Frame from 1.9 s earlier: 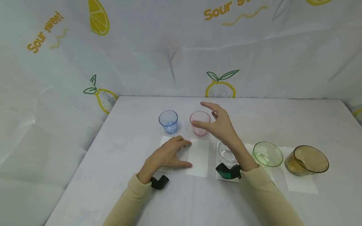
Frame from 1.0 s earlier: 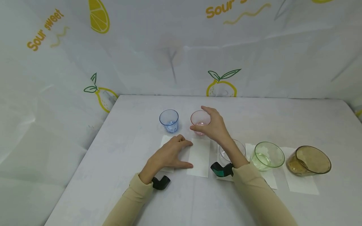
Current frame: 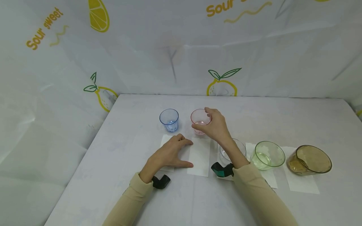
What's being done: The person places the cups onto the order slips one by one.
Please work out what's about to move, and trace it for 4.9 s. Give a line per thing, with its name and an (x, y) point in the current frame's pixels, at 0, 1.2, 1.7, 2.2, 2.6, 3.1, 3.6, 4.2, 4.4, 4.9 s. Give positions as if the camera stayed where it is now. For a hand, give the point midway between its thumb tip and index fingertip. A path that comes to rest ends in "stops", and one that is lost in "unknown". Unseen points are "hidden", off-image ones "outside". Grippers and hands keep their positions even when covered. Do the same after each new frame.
pink glass cup: (201, 121) (199, 125) (197, 131) (198, 139) (199, 144) (199, 147) stops
right hand: (204, 117) (202, 122) (198, 128) (198, 137) (199, 143) (199, 146) (197, 147) stops

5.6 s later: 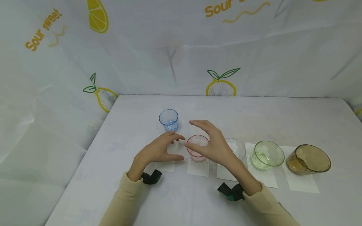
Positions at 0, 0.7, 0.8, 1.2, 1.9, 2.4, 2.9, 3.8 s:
left hand: (187, 150) (167, 145) (167, 146) (167, 147) (168, 149) stops
right hand: (192, 134) (185, 121) (183, 120) (177, 115) (169, 115) (171, 117) stops

